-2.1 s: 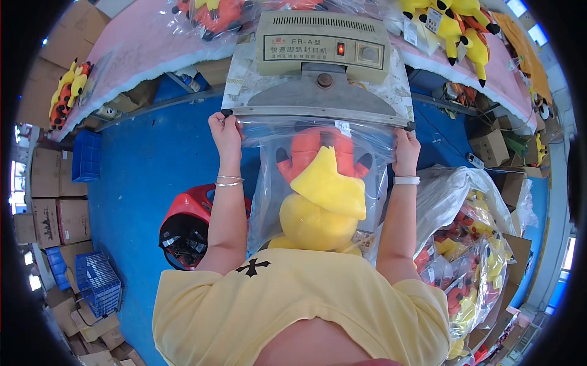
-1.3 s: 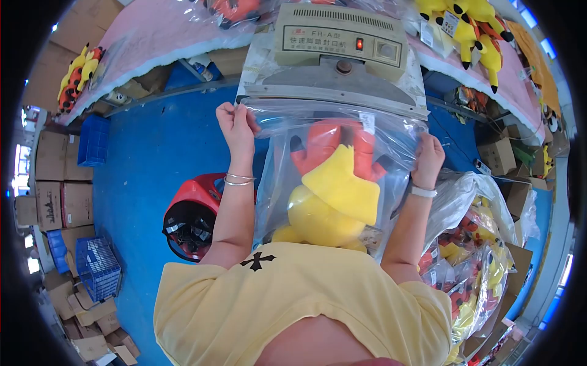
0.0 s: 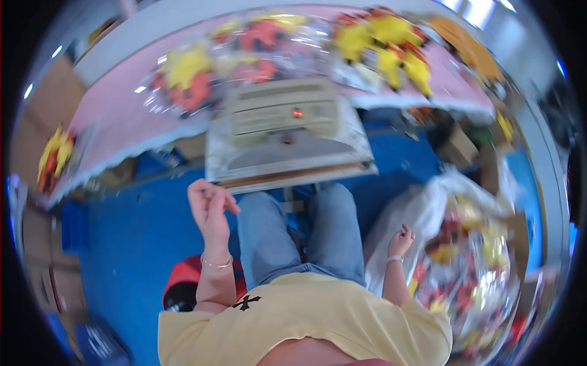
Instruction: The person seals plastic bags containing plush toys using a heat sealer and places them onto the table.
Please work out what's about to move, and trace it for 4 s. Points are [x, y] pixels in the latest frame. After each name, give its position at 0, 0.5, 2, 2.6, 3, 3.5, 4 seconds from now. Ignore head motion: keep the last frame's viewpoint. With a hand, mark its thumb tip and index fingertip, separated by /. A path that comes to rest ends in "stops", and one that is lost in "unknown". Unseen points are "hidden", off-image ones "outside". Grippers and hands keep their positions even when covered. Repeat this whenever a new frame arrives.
bagged yellow and orange plush toy: [187, 78] [186, 71] [215, 314] [208, 302] [192, 319] [192, 305] [187, 320]
left hand: [218, 191]/[212, 185] [209, 105]/[205, 89] [197, 247]/[195, 224] [226, 326]/[222, 324] [153, 298]/[142, 302] [122, 277]/[117, 279] [123, 287]/[109, 287]
right hand: [401, 235]/[403, 229] [333, 219]/[328, 213] [307, 289]/[309, 285] [309, 193]/[328, 189] [337, 219]/[361, 204] [381, 239]/[392, 212] [401, 246]/[398, 218]

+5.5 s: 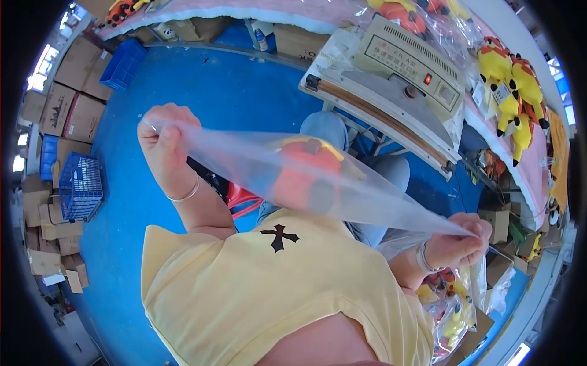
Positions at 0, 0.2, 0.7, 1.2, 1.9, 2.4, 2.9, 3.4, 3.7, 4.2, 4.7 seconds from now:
bagged yellow and orange plush toy: [308, 177] [306, 181] [312, 178] [355, 162] [350, 172] [348, 179] stops
left hand: [167, 128]/[179, 123] [157, 106]/[175, 104] [171, 146]/[195, 136] [280, 13]/[284, 21] [321, 85]/[326, 92] [319, 82]/[323, 91] [318, 84]/[320, 90] [315, 89]/[321, 95] [315, 94]/[322, 101] [318, 89]/[322, 99] [317, 89]/[319, 100]
right hand: [480, 245]/[470, 226] [475, 239]/[464, 221] [466, 241]/[463, 226] [523, 187]/[521, 177] [445, 170]/[438, 172] [448, 168]/[441, 171] [455, 168]/[445, 171] [452, 175]/[443, 174] [443, 183]/[437, 179] [448, 179]/[442, 175] [447, 178]/[440, 174]

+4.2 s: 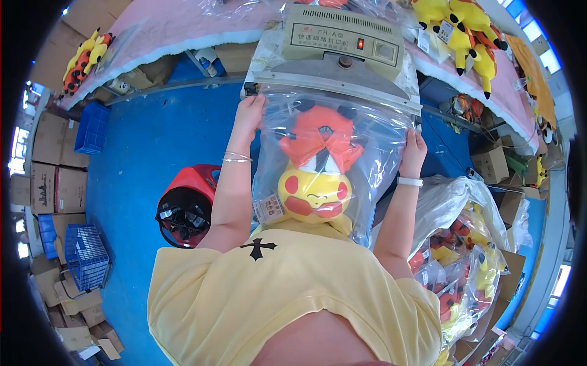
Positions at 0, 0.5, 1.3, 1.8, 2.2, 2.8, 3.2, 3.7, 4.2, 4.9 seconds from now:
bagged yellow and orange plush toy: [318, 167] [318, 165] [324, 164] [325, 160] [325, 161] [325, 161] [324, 160] [324, 160] [322, 161] [332, 151]
right hand: [412, 132]/[406, 131] [410, 132]/[403, 131] [412, 132]/[404, 133] [410, 132]/[404, 133] [410, 132]/[403, 134] [407, 134]/[402, 133] [407, 134]/[402, 133] [408, 133]/[402, 133] [408, 132]/[402, 132] [448, 145]/[441, 145]

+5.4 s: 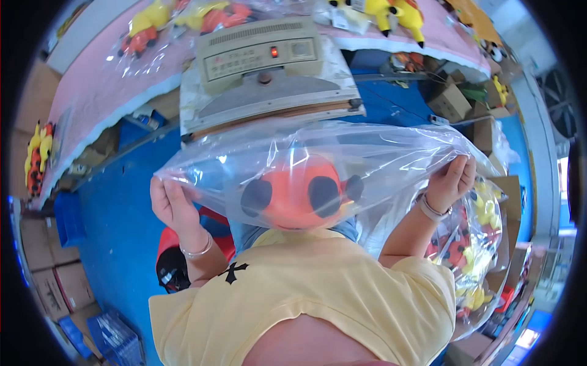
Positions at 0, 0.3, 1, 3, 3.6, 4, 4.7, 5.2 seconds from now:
bagged yellow and orange plush toy: [301, 192] [343, 182] [474, 210] hidden hidden hidden hidden hidden
bagged yellow and orange plush toy: hidden outside outside [118, 110] outside [198, 325] [163, 332] [188, 310]
left hand: [166, 179]/[175, 175] [208, 178]/[218, 175] [224, 165]/[233, 163] unknown
right hand: [464, 158]/[454, 160] [484, 164]/[477, 159] [456, 224]/[454, 226] [328, 169]/[327, 167] [257, 239]/[234, 220] [299, 184]/[275, 183] [336, 127]/[302, 133] [378, 109]/[358, 113]

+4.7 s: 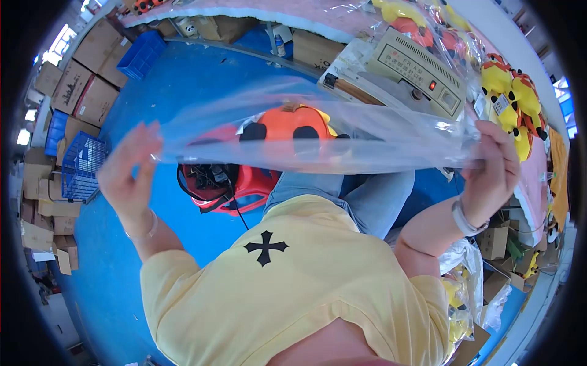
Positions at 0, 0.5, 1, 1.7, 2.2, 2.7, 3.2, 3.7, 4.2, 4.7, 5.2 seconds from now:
bagged yellow and orange plush toy: [293, 135] [324, 153] [316, 139] [324, 153] [338, 154] [354, 153] [371, 161] [364, 171] [362, 173] [365, 173] [380, 166]
left hand: [161, 153]/[161, 149] [205, 62]/[200, 61] [204, 51]/[208, 44] [216, 61]/[227, 59] [187, 66]/[198, 62] [200, 96]/[213, 92] outside/[275, 8] [336, 84]/[342, 92] [333, 88]/[336, 95] [337, 88]/[340, 93] [311, 61]/[320, 67]
right hand: [490, 140]/[482, 127] [493, 161]/[484, 154] [483, 169]/[478, 161] [482, 201]/[480, 195] [481, 202]/[473, 191] [449, 225]/[443, 218] [516, 199]/[513, 192] [448, 172]/[439, 173] [443, 171]/[434, 173] [450, 172]/[438, 176] [485, 212]/[476, 206]

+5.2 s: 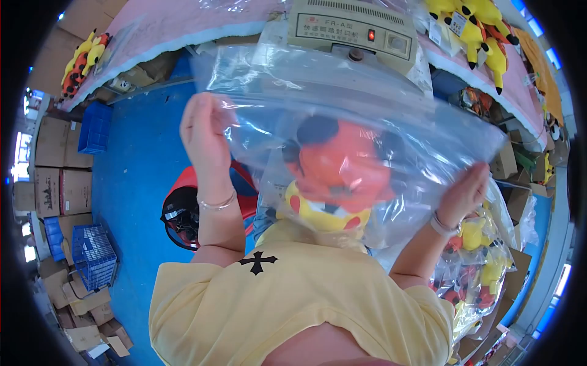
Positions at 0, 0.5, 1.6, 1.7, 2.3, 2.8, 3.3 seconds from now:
bagged yellow and orange plush toy: [336, 177] [317, 204] [327, 164] [328, 163] [327, 164] [329, 159] [327, 164]
left hand: [213, 99]/[225, 100] [176, 101]/[188, 99] [264, 96]/[269, 101] [264, 97]/[269, 102] [261, 93]/[266, 100] [261, 96]/[267, 102] [257, 96]/[263, 99]
right hand: [479, 167]/[467, 164] [495, 183]/[484, 181] [427, 133]/[419, 144] [426, 133]/[419, 144] [428, 129]/[420, 140] [430, 128]/[419, 133] [434, 135]/[425, 134]

